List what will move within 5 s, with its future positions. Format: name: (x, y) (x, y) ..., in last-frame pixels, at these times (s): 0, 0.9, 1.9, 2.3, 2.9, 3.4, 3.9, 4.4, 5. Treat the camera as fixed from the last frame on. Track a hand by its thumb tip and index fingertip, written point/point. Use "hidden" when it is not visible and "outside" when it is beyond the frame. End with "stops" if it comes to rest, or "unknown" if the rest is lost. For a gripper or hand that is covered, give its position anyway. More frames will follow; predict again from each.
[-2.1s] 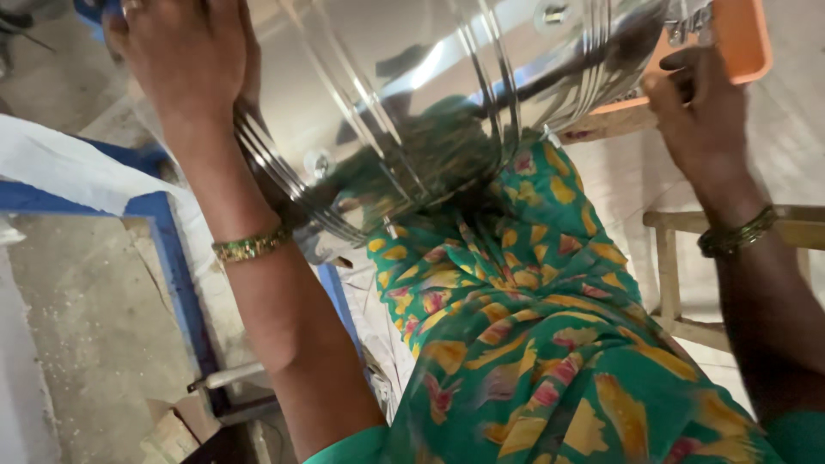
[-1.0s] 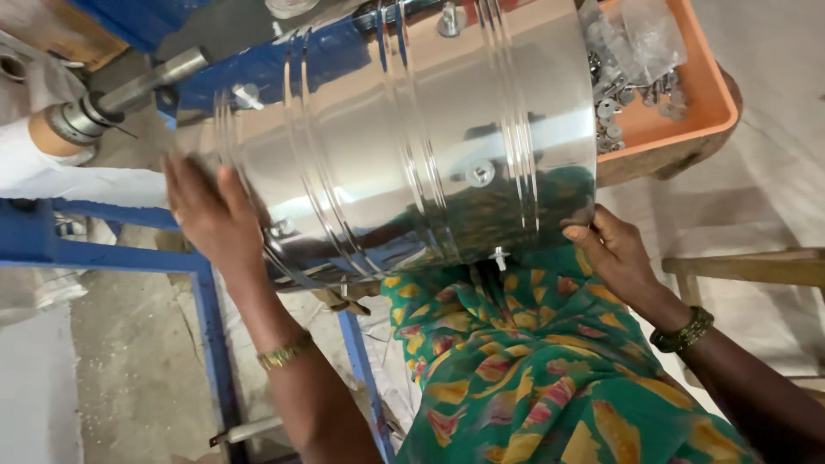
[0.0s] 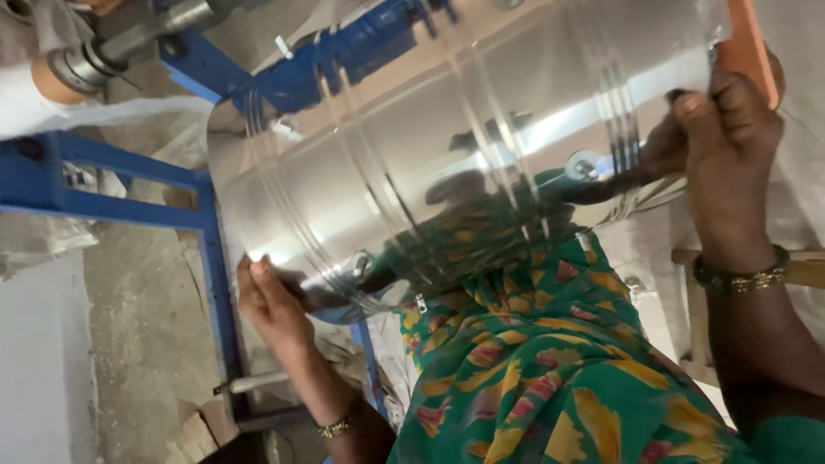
shiny ribbed steel drum shell: (458, 142) (428, 133) (421, 138) (418, 140) (411, 141) (437, 128) (462, 122) (463, 135) (449, 120)
left hand: (256, 263)/(268, 249) (338, 183)/(329, 181) (336, 174)/(325, 169) (338, 165)/(329, 164) (336, 162)/(325, 160) (329, 172)/(306, 158) (350, 289)/(367, 274) (313, 304)/(337, 318) (303, 144)/(258, 128)
right hand: (689, 96)/(679, 115) (675, 89)/(689, 48) (561, 61)/(583, 69) (557, 65)/(594, 62) (561, 47)/(584, 68) (589, 185)/(606, 189) (643, 172)/(643, 156) (667, 167)/(666, 159) (673, 104)/(678, 84)

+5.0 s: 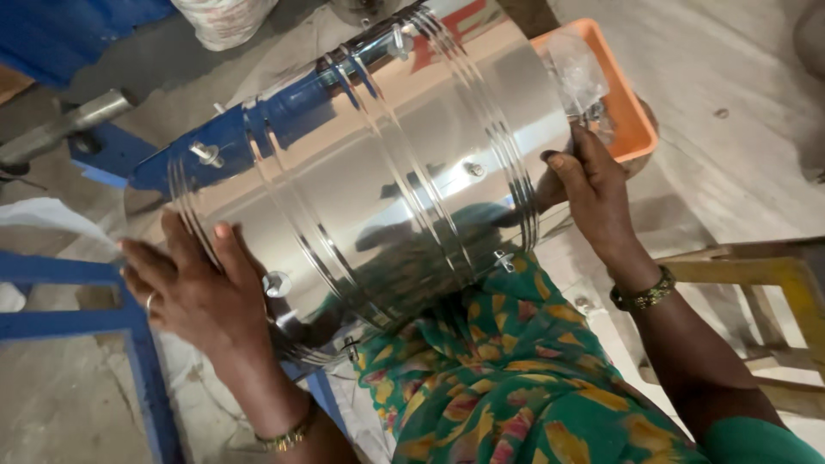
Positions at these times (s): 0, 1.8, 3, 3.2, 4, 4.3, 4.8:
shiny ribbed steel drum shell: (361, 187) (360, 194) (354, 183) (352, 182) (345, 191) (344, 199) (350, 190)
left hand: (219, 228)/(171, 218) (203, 131)/(186, 137) (198, 130)/(182, 144) (198, 133)/(183, 144) (190, 134)/(177, 150) (193, 137)/(179, 152) (200, 132)/(182, 146)

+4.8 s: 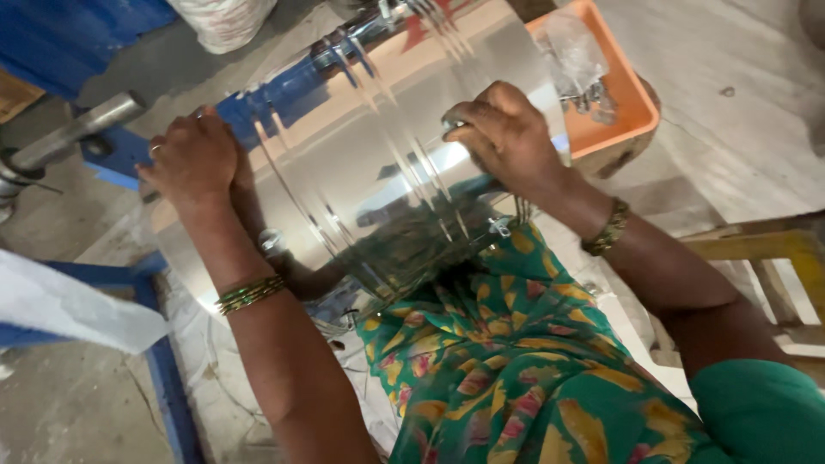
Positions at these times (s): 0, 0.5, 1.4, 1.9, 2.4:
right hand: (444, 139)/(448, 115) (652, 70)/(750, 37) (465, 138)/(445, 117) (476, 127)/(458, 115) (484, 125)/(454, 115)

